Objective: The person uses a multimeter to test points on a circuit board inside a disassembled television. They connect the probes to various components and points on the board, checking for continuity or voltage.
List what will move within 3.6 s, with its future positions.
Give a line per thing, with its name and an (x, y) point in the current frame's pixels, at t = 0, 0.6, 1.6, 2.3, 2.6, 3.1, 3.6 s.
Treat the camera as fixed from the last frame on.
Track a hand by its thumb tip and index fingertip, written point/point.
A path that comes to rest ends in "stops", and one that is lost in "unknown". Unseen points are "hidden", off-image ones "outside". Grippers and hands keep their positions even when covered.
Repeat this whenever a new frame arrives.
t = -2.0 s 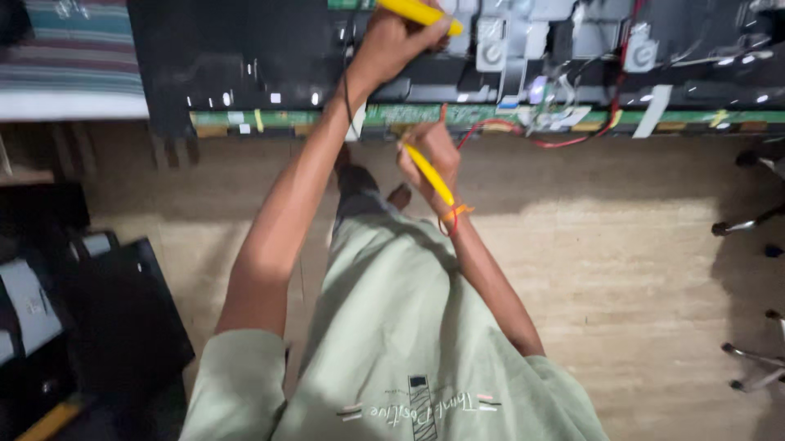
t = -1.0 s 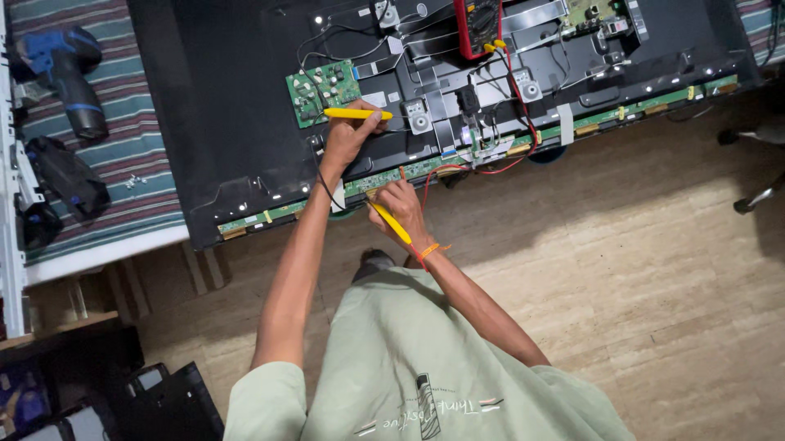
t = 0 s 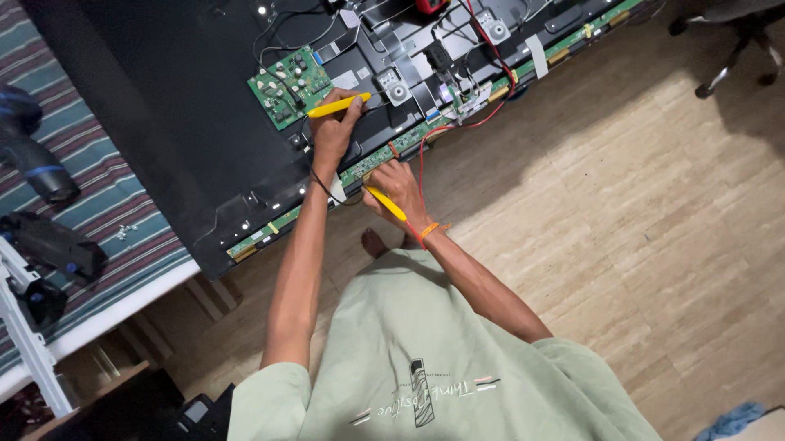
yellow multimeter probe with red lead: (386, 203) (385, 205) (386, 206) (404, 203) (457, 176) (469, 164) (471, 162)
right hand: (368, 192)/(372, 186) (366, 193)/(371, 186) (365, 193)/(371, 186) (377, 186)/(384, 179) (435, 149)/(441, 149) (450, 138)/(454, 135) (450, 135)/(455, 135)

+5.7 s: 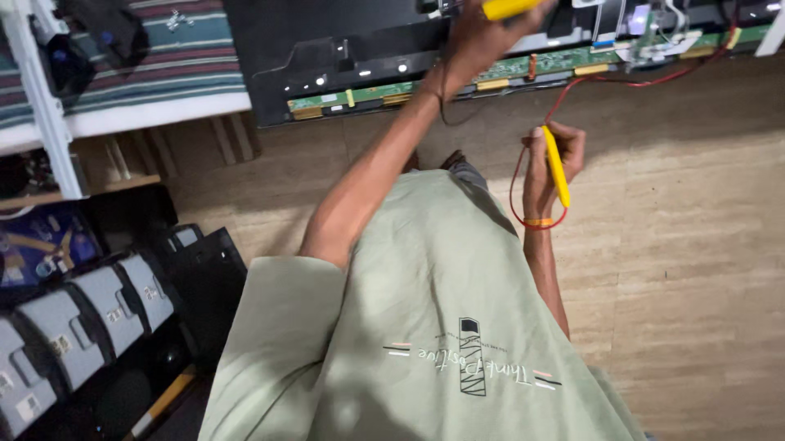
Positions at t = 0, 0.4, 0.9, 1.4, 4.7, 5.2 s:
yellow multimeter probe with black lead: (512, 7) (500, 150) (490, 143) (581, 37) outside outside
yellow multimeter probe with red lead: (557, 167) (537, 160) (519, 154) (591, 65) (554, 29) (555, 28)
left hand: (551, 9)/outside (505, 142)/(520, 119) (511, 144)/(509, 105) outside unknown
right hand: (541, 129)/(550, 128) (533, 127)/(543, 110) (507, 131)/(514, 98) (572, 27)/(578, 6) outside outside

